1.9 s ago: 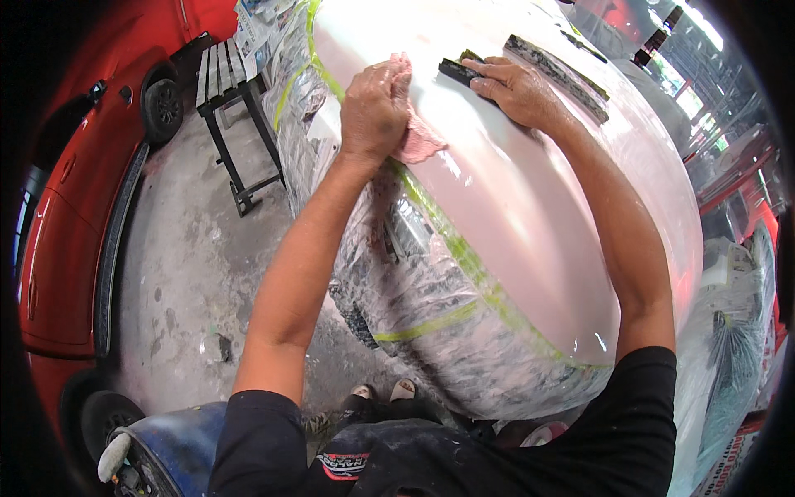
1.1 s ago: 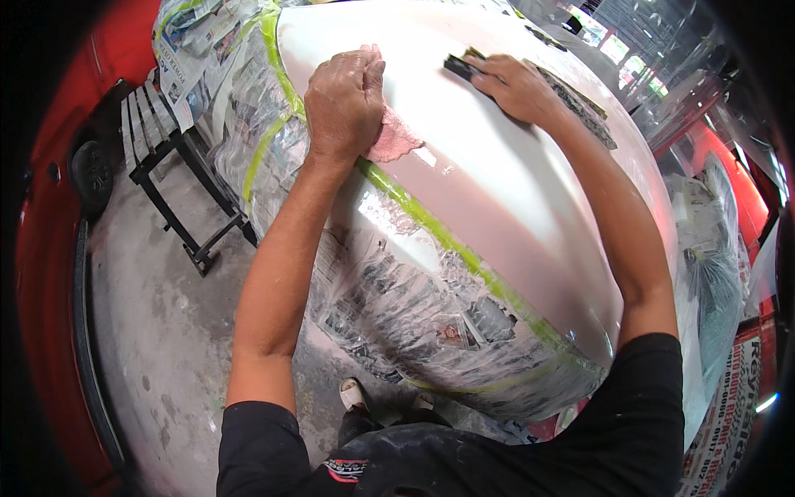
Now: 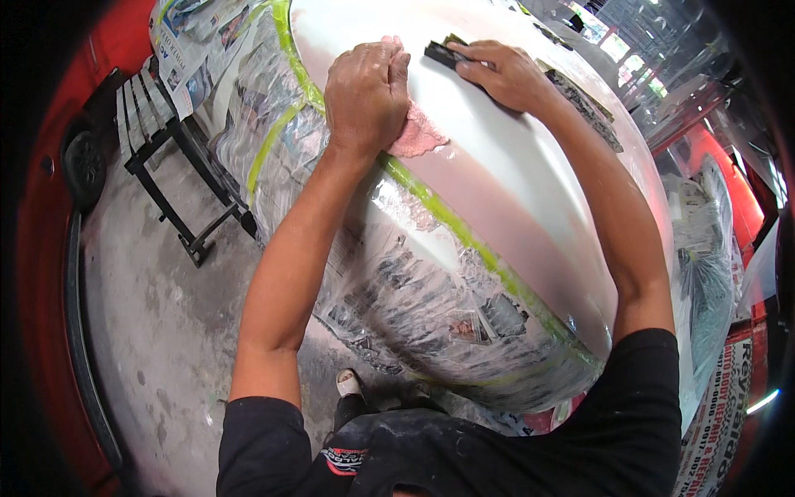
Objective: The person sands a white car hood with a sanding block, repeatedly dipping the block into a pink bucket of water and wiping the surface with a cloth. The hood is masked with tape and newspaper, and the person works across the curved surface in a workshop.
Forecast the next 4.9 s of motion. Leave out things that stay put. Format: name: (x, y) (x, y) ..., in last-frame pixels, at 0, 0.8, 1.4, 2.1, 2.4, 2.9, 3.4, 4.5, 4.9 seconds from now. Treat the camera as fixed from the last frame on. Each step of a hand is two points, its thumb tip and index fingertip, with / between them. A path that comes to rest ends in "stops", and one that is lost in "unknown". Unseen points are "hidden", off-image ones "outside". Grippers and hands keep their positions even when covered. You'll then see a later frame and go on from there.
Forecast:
black sanding block with sandpaper: (462, 65) (450, 49) (561, 170) (627, 301) (636, 349) (529, 267) (338, 71) (349, 70) (362, 74)
pink cloth: (415, 127) (420, 125) (325, 80) (565, 289) (487, 245) (300, 73) (304, 77) (303, 84) (303, 84)
left hand: (404, 60)/(398, 54) (411, 63)/(402, 54) (302, 48)/(297, 45) (563, 327)/(580, 301) (484, 206)/(501, 182) (304, 17)/(304, 15) (307, 22)/(308, 17) (310, 25)/(306, 24) (310, 24)/(304, 25)
right hand: (461, 69)/(452, 48) (444, 47)/(448, 34) (562, 207)/(559, 161) (617, 323)/(631, 295) (621, 366)/(639, 345) (513, 298)/(517, 263) (327, 101)/(326, 71) (351, 107)/(339, 77) (366, 105)/(352, 76)

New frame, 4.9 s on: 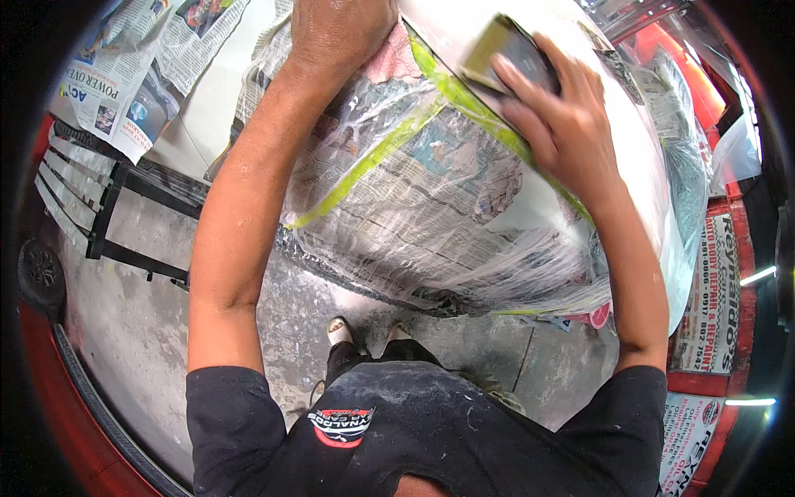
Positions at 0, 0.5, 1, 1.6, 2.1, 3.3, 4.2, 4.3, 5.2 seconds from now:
black sanding block with sandpaper: (512, 65) (525, 86) (463, 9) (431, 12) (558, 98) (627, 221) (656, 253) (630, 209) (613, 187)
pink cloth: (390, 57) (402, 58) (399, 57) (359, 49) (367, 49) (315, 26) (330, 40) (330, 39) (353, 47)
right hand: (517, 103)/(501, 66) (522, 123)/(509, 87) (480, 37)/(462, 1) (417, 50)/(407, 14) (540, 123)/(542, 94) (603, 222)/(629, 214) (641, 263)/(653, 248) (609, 223)/(623, 207) (608, 218)/(610, 196)

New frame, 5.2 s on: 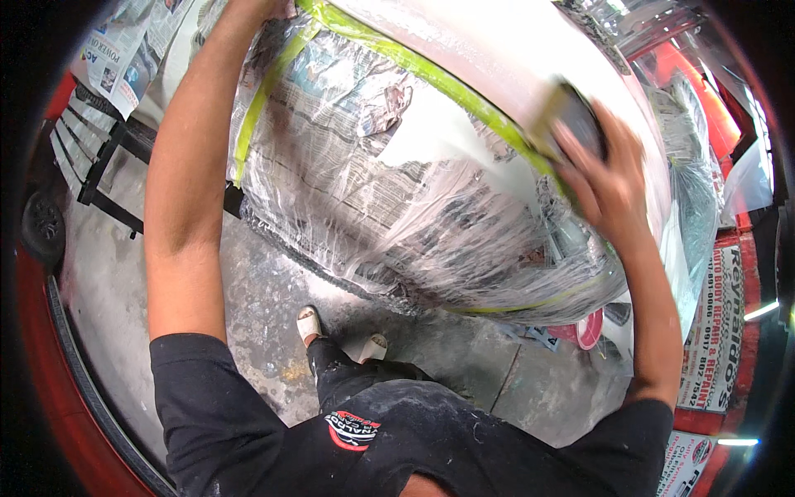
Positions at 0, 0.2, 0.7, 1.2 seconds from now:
black sanding block with sandpaper: (569, 124) (563, 118) (512, 67) outside
pink cloth: (286, 10) (316, 4) (303, 2) outside
right hand: (569, 169)/(563, 132) (558, 160)/(550, 120) (519, 109)/(505, 68) (389, 10)/outside

